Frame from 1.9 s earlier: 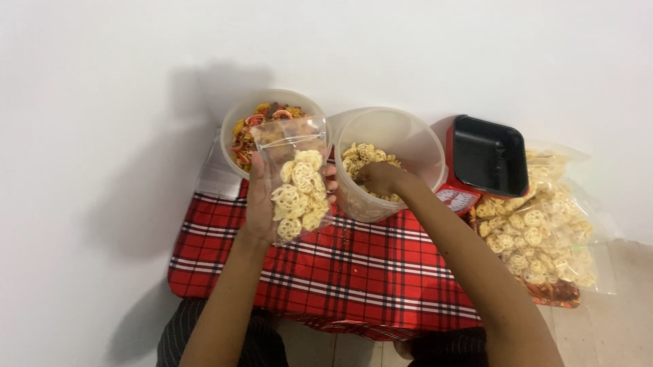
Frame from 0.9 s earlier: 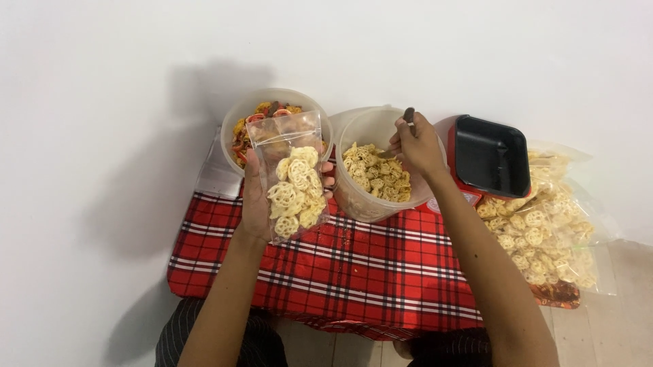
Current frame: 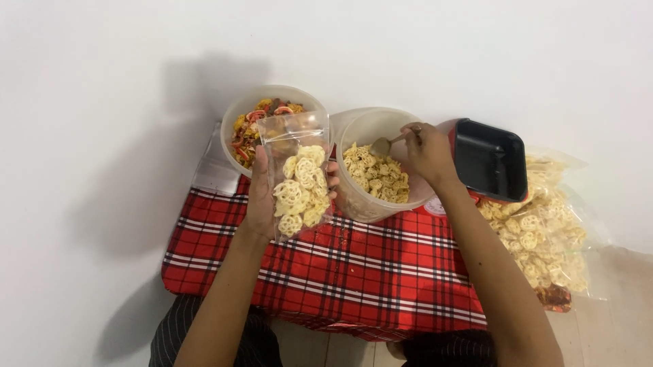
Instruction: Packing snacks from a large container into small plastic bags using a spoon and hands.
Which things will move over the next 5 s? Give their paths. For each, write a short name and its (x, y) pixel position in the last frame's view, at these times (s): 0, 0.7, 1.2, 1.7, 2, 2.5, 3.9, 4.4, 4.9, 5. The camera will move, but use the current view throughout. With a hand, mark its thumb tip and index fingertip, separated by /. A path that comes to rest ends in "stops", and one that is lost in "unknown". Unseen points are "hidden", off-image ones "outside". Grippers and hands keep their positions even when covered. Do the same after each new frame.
small clear zip bag of wheel snacks: (298, 178) (304, 173) (315, 167) (323, 171) (335, 179) (340, 200) (343, 207) (345, 209) stops
metal spoon: (396, 140) (390, 155) (407, 162) (428, 172) (433, 168) (447, 120) (370, 167) (361, 178) (379, 181) (392, 168)
pale wheel-shaped snack piece: hidden (359, 175) (370, 186) (389, 187) (387, 179) (388, 132) (348, 192) (343, 193) (343, 198) (344, 199)
left hand: (249, 147)/(326, 154) (264, 143)/(329, 145) (276, 136)/(337, 142) (285, 137)/(344, 148) (301, 143)/(353, 159) (325, 156)/(371, 188) (306, 199)/(377, 184) (312, 193)/(376, 183) (310, 198)/(383, 194) (311, 196)/(385, 195)
right hand: (408, 131)/(403, 135) (404, 143)/(395, 146) (423, 145)/(413, 151) (451, 155)/(442, 161) (458, 151)/(448, 156) (486, 102)/(469, 107) (387, 162)/(388, 160) (372, 161)/(372, 171) (399, 179)/(391, 173) (410, 164)/(409, 152)

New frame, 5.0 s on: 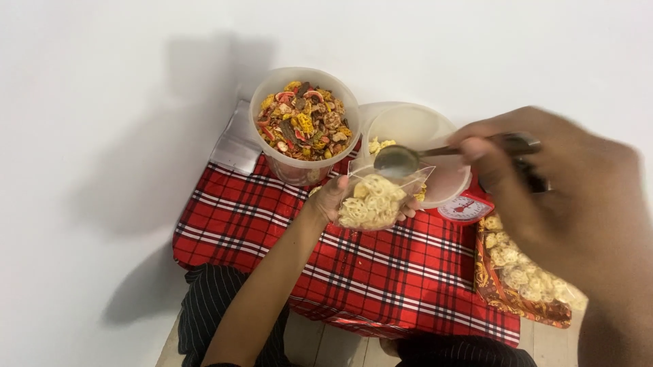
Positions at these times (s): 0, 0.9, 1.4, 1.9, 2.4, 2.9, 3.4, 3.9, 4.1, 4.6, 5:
metal spoon: (449, 152) (441, 151) (469, 147) (447, 152) (441, 157) (447, 160) (446, 154) (457, 146) (451, 156) (461, 149) (459, 153)
left hand: (344, 178)/(415, 186) (355, 166)/(413, 181) (356, 163)/(412, 186) (357, 160)/(412, 186) (360, 156)/(408, 173) (362, 151)/(411, 175) (361, 154)/(414, 191) stops
right hand: (470, 149)/(468, 137) (472, 145)/(458, 149) (507, 132)/(495, 129) (479, 140)/(464, 141) (460, 152)/(451, 152) (471, 163)/(464, 159) (471, 154)/(460, 147) (495, 140)/(477, 139) (477, 154)/(466, 149) (487, 146)/(476, 138) (493, 147)/(477, 146)

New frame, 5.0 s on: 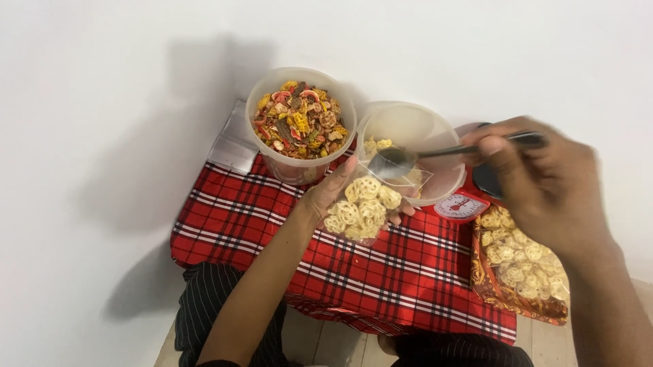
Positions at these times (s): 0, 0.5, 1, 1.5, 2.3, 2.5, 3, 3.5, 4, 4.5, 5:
small clear zip bag of wheel snacks: (367, 200) (353, 184) (321, 154) (326, 155) (347, 194) (354, 204) (356, 217) (358, 218) (359, 220) (381, 225) (393, 226)
metal spoon: (451, 151) (439, 136) (407, 166) (420, 165) (465, 153) (467, 142) (436, 179) (455, 153) (426, 161) (398, 168) (398, 168)
pale wheel-shaped snack piece: hidden hidden hidden (385, 181) (411, 153) (403, 147) (378, 199) (379, 198) (382, 201) hidden hidden
left hand: (352, 155)/(410, 188) (319, 140)/(362, 150) (274, 120)/(349, 114) (277, 119)/(355, 119) (317, 143)/(373, 163) (341, 164)/(387, 173) (347, 177)/(393, 205) (347, 172)/(395, 202) (353, 173)/(398, 205) (380, 186)/(410, 204) (382, 246)/(387, 232)
right hand: (484, 145)/(469, 144) (468, 127)/(461, 136) (419, 155)/(415, 161) (443, 151)/(433, 157) (501, 142)/(486, 143) (507, 129)/(488, 132) (457, 177)/(441, 173) (483, 154)/(476, 156) (412, 203)/(406, 186) (416, 221)/(401, 208) (432, 217)/(416, 208)

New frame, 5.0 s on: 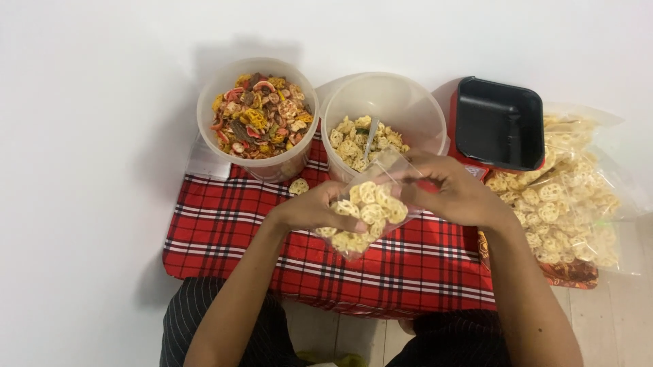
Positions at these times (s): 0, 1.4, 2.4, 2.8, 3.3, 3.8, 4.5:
small clear zip bag of wheel snacks: (365, 208) (363, 210) (353, 214) (356, 209) (356, 216) (350, 215) (349, 215)
left hand: (357, 231)/(368, 213) (363, 215)/(373, 190) (351, 181)/(365, 213) (353, 182)/(369, 206) (365, 204)/(377, 194) (351, 184)/(364, 205) (363, 213)/(365, 203)
right hand: (400, 193)/(383, 185) (392, 187)/(380, 175) (375, 214)/(360, 197) (387, 204)/(377, 192) (385, 203)/(369, 188) (381, 204)/(377, 197) (379, 207)/(361, 196)

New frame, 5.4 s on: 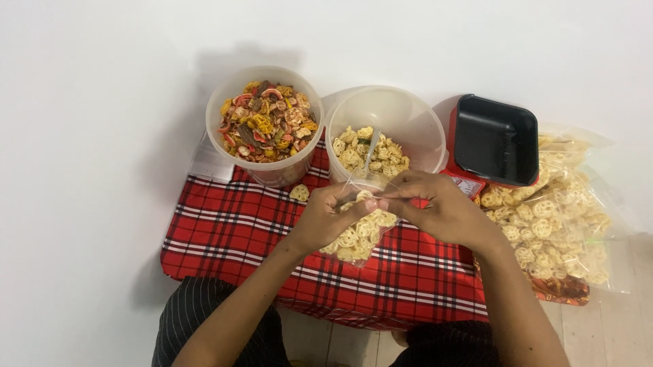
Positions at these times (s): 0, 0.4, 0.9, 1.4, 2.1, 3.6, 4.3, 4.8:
small clear zip bag of wheel snacks: (358, 221) (369, 217) (373, 218) (375, 221) (374, 223) (363, 222) (361, 218) (361, 216)
left hand: (368, 207)/(376, 196) (371, 238)/(379, 199) (364, 237)/(374, 225) (365, 226)/(373, 226) (366, 227)/(377, 219) (370, 213)/(378, 194) (364, 206)/(375, 201) (365, 193)/(376, 202)
right hand: (385, 208)/(372, 204) (401, 199)/(382, 193) (409, 199)/(388, 195) (410, 198)/(390, 192) (405, 204)/(385, 197) (384, 206)/(374, 198) (391, 210)/(388, 212) (391, 201)/(378, 200)

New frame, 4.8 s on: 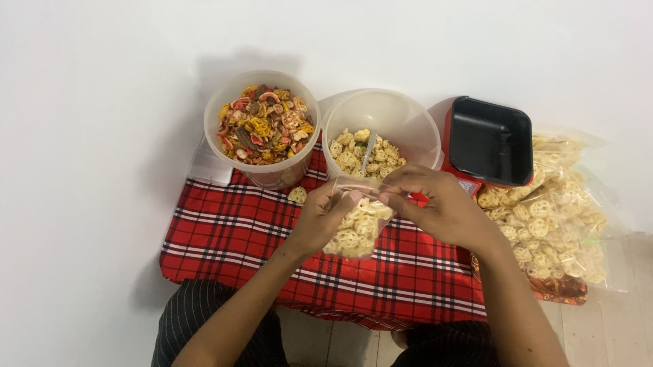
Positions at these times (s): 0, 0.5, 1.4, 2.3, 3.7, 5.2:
small clear zip bag of wheel snacks: (358, 217) (353, 214) (355, 218) (347, 209) (353, 208) (346, 193)
left hand: (361, 194)/(373, 202) (336, 171)/(369, 177) (346, 183)/(351, 182) (337, 172)/(348, 169) (357, 198)/(356, 181) (352, 184)/(346, 179)
right hand: (387, 202)/(374, 201) (386, 194)/(380, 186) (378, 191)/(374, 189) (377, 183)/(372, 179) (360, 197)/(358, 177) (341, 218)/(354, 160)

